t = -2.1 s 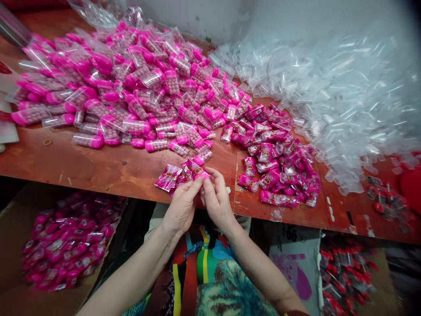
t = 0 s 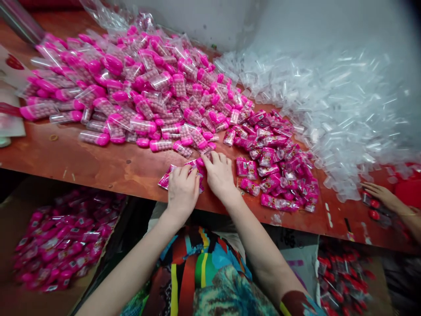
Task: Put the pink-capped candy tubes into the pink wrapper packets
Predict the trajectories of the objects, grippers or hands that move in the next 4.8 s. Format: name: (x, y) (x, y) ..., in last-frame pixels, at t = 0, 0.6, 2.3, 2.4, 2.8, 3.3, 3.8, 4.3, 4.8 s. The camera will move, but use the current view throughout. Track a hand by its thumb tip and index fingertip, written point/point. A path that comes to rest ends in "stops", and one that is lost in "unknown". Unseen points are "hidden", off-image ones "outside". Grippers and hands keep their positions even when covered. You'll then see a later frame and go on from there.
pink-capped candy tube: (207, 158) (226, 172) (228, 181) (228, 181) (235, 181) (218, 187) stops
pink printed wrapper: (193, 168) (199, 170) (205, 174) (206, 174) (203, 174) stops
left hand: (198, 179)/(200, 171) (201, 170)/(204, 167) (215, 180)/(210, 186) (216, 180)/(210, 186) (206, 176)/(203, 179) (204, 173)/(202, 180) (203, 174)/(203, 178) (215, 180)/(212, 191) (213, 179)/(210, 191)
right hand: (210, 165)/(205, 155) (216, 169)/(219, 167) (215, 181)/(219, 170) (216, 180)/(218, 170) (227, 178)/(227, 177) (211, 188)/(215, 177) (215, 185)/(214, 173) (210, 190)/(211, 173) (219, 189)/(215, 178)

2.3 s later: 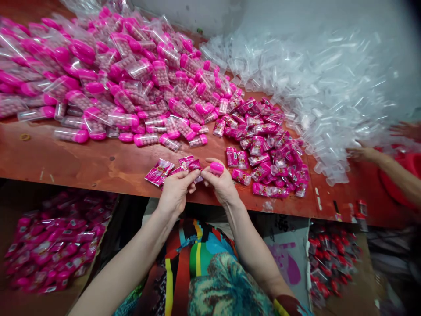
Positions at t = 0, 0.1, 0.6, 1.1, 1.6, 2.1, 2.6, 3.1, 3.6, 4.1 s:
pink-capped candy tube: (214, 172) (215, 173) (222, 172) (205, 180) (205, 179) (202, 180) (203, 182) (202, 182) stops
pink printed wrapper: (193, 167) (194, 167) (190, 167) (190, 166) (191, 168) (191, 168) (190, 168) (193, 170) (198, 177) (198, 178)
left hand: (202, 172)/(198, 179) (203, 173)/(198, 179) (192, 168)/(191, 172) (190, 166)/(189, 173) (190, 167)/(190, 171) (202, 173)/(200, 184) (200, 172)/(198, 184) (201, 175)/(200, 191) (206, 182)/(204, 197) (207, 181)/(203, 195)
right hand: (202, 173)/(207, 162) (203, 173)/(206, 163) (215, 170)/(215, 169) (198, 180)/(204, 169) (203, 178)/(202, 166) (198, 183)/(200, 166) (206, 181)/(203, 171) (207, 182)/(204, 169) (207, 186)/(204, 171) (206, 187)/(205, 174)

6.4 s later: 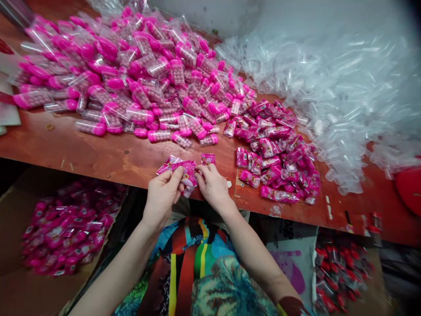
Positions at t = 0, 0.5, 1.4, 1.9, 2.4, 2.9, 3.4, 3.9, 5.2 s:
pink-capped candy tube: (209, 140) (209, 140) (215, 131) (205, 168) (207, 173) (206, 176) (207, 182) (210, 175) hidden
pink printed wrapper: (186, 171) (199, 163) (179, 144) (190, 157) (195, 164) (196, 161) (199, 165) (195, 173) hidden
left hand: (185, 168)/(183, 183) (204, 166)/(196, 181) (182, 149)/(175, 159) (192, 156)/(186, 164) (205, 166)/(205, 175) (204, 166)/(204, 182) (210, 174)/(208, 185) (217, 178)/(213, 191) (203, 173)/(205, 181)
right hand: (198, 172)/(195, 168) (205, 167)/(206, 159) (212, 134)/(219, 127) (206, 164)/(214, 157) (205, 176)/(212, 161) (206, 179)/(209, 161) (210, 174)/(209, 166) (220, 174)/(217, 166) (212, 166)/(215, 160)

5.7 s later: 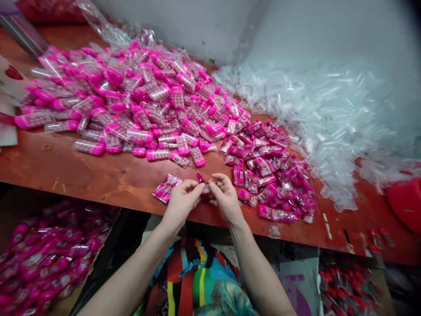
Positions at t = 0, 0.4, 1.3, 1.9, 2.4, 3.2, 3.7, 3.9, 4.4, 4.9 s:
pink-capped candy tube: (197, 156) (197, 156) (217, 189) (221, 189) (215, 194) (212, 198) (214, 202) (212, 197) (216, 194) hidden
pink printed wrapper: (203, 183) (191, 177) (197, 186) (205, 189) (205, 186) (204, 187) (204, 187) (203, 183) (214, 190) hidden
left hand: (207, 183)/(203, 189) (195, 177)/(190, 181) (205, 185)/(200, 193) (204, 184)/(200, 191) (201, 183)/(198, 192) (202, 183)/(202, 195) (212, 189)/(209, 205) (210, 188)/(206, 208) (223, 198)/(218, 218) (194, 203)/(197, 193)
right hand: (209, 184)/(212, 177) (202, 172)/(199, 167) (204, 183)/(203, 188) (228, 183)/(215, 181) (217, 195)/(219, 186) (214, 198)/(218, 190) (216, 197)/(218, 189) (216, 201)/(214, 188) (223, 196)/(213, 194) (196, 172)/(192, 165)

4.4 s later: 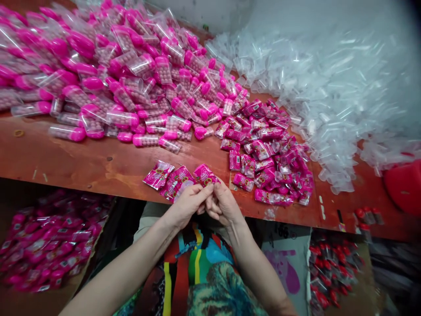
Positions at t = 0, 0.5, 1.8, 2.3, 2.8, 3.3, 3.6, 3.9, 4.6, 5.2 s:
pink-capped candy tube: (170, 145) (170, 145) (219, 172) (223, 173) (227, 173) (231, 174) (214, 168) (214, 174) (218, 193) (222, 191)
pink printed wrapper: hidden (176, 173) (204, 179) (246, 181) (229, 157) (201, 169) (182, 173) (192, 174) (187, 177) (185, 177)
left hand: (216, 184)/(210, 204) (186, 190)/(190, 179) (201, 181)/(195, 197) (245, 181)/(251, 180) (224, 163)/(227, 163) (204, 169)/(201, 174) (183, 171)/(182, 181) (197, 174)/(193, 182) (198, 174)/(198, 183) (198, 172)/(196, 181)
right hand: (216, 182)/(206, 180) (186, 157)/(182, 150) (218, 175)/(217, 171) (211, 169)/(208, 163) (211, 186)/(211, 187) (216, 176)/(221, 172) (208, 169)/(212, 163) (200, 179)/(204, 169) (225, 185)/(220, 186) (221, 189)/(218, 185)

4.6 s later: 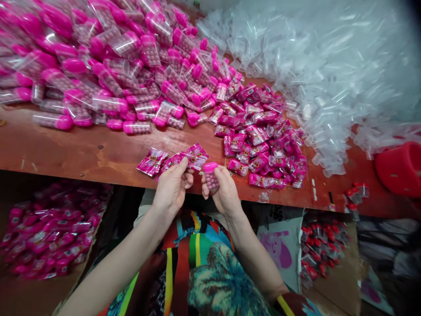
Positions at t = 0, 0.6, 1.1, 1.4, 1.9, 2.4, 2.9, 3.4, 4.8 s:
pink-capped candy tube: (211, 177) (215, 175) (213, 175) (208, 179) (208, 178) (204, 174) (204, 173) (203, 171) hidden
pink printed wrapper: (179, 162) (177, 162) (191, 163) (196, 164) (198, 162) (194, 156) (199, 158) (200, 164) hidden
left hand: (190, 158)/(191, 169) (191, 157)/(189, 166) (193, 159)/(190, 170) (194, 159)/(199, 171) (209, 168)/(207, 180) (202, 161)/(200, 175) (205, 167)/(208, 180) (205, 165)/(202, 178) (184, 174)/(189, 166)
right hand: (217, 168)/(213, 171) (214, 173)/(211, 170) (217, 171)/(214, 167) (211, 175)/(213, 166) (210, 172)/(212, 165) (206, 179)/(209, 163) (207, 177)/(207, 162) (208, 177)/(208, 164) (213, 157)/(217, 145)

